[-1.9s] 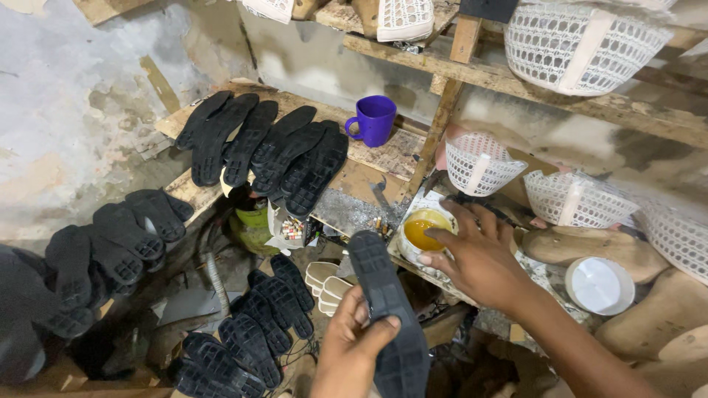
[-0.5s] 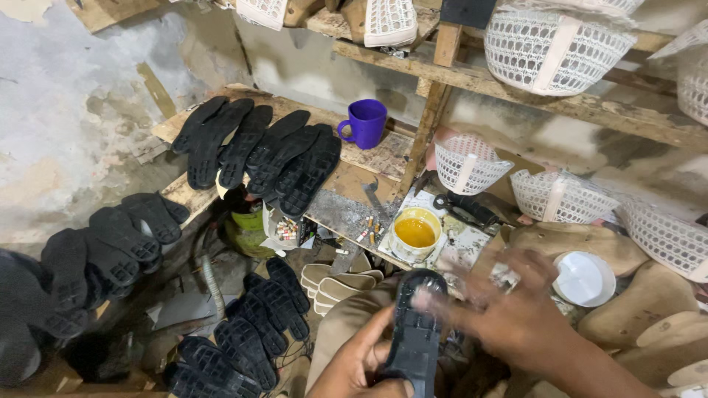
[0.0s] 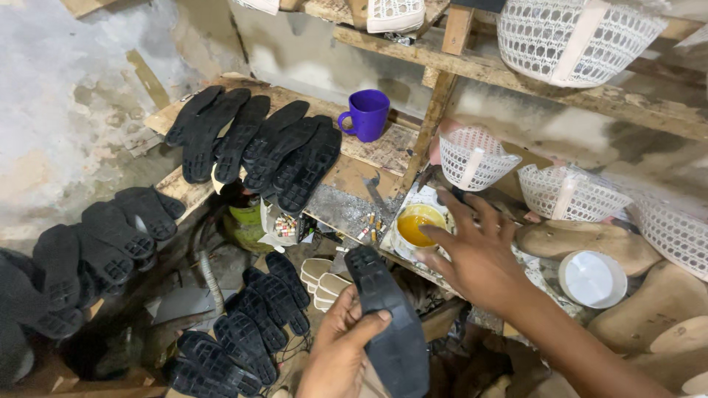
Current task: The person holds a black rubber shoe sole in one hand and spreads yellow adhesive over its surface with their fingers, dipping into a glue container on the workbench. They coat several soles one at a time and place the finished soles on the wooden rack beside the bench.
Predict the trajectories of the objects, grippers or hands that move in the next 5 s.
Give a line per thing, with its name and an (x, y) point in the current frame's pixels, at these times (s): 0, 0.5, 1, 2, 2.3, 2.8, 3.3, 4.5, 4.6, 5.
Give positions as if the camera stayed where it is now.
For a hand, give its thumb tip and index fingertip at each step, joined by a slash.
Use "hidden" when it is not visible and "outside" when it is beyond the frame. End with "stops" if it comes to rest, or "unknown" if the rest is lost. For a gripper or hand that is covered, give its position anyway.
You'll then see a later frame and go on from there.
black rubber shoe sole: (389, 323) (396, 313) (417, 329) (408, 333) (387, 316) (372, 311) (342, 291) (406, 351) (420, 356) (404, 304)
left hand: (382, 313)/(375, 282) (395, 346)/(387, 285) (416, 368)/(419, 294) (410, 345)/(399, 277) (401, 342)/(377, 267) (391, 333)/(358, 267) (375, 310)/(326, 255) (407, 330)/(406, 282) (407, 330)/(406, 281) (397, 291)/(398, 264)
right hand: (427, 260)/(418, 228) (439, 270)/(419, 255) (456, 299)/(426, 290) (469, 353)/(447, 351) (471, 341)/(452, 337) (472, 349)/(433, 333) (448, 355)/(418, 343) (472, 317)/(453, 317) (476, 313)/(448, 302) (435, 350)/(457, 263)

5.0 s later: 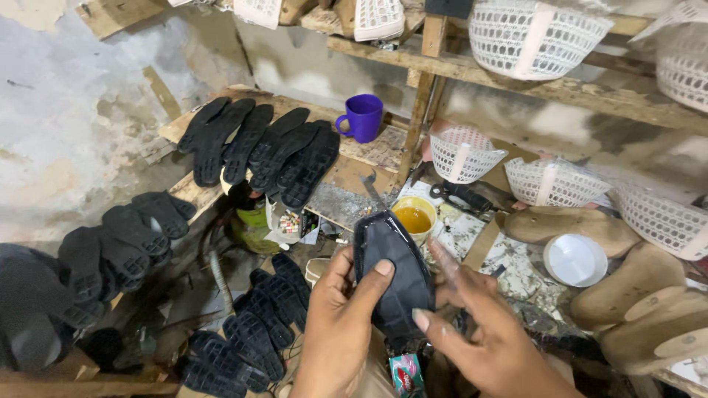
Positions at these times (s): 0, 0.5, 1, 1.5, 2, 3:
black rubber shoe sole: (395, 282) (378, 297) (388, 290) (407, 313) (373, 317) (407, 315)
left hand: (388, 270)/(390, 247) (377, 303)/(365, 268) (385, 301)/(377, 262) (396, 338)/(387, 273) (373, 336)/(362, 277) (392, 318)/(401, 278)
right hand: (426, 326)/(444, 246) (420, 245)/(423, 226) (444, 302)/(404, 293) (448, 241)/(415, 222) (411, 221)/(417, 226) (465, 287)/(400, 280)

